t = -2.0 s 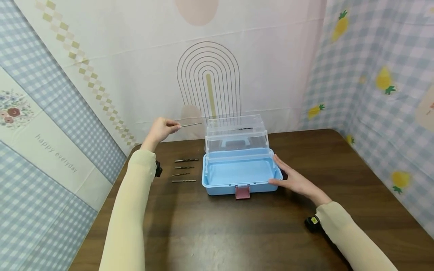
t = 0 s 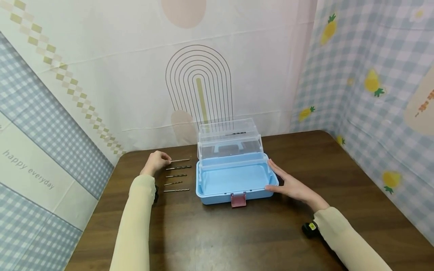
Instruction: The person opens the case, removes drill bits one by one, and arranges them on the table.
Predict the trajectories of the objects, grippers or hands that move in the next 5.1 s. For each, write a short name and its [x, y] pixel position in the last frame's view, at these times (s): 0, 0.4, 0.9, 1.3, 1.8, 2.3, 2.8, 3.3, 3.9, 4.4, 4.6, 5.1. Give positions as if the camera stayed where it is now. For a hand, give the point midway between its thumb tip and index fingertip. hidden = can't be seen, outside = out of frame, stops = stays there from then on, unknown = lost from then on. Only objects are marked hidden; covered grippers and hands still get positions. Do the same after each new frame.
left hand: [172, 161] [172, 162] [172, 162] [172, 161] [171, 154] [184, 139] [206, 129] [223, 124] [232, 135] stops

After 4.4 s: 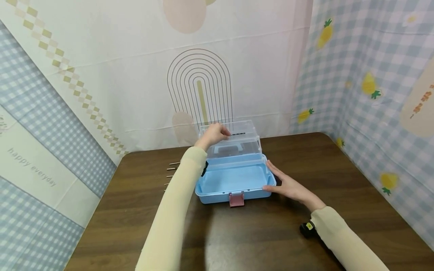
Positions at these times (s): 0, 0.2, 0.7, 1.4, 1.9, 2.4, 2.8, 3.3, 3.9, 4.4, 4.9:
black twist drill bit: [236, 134] [236, 134] [236, 134] [236, 137] [236, 138] [239, 133] [227, 129] [201, 129] [177, 131] [170, 150] [171, 165]
left hand: [231, 136] [231, 136] [232, 136] [232, 138] [231, 138] [233, 134] [221, 131] [195, 131] [171, 133] [164, 153] [163, 166]

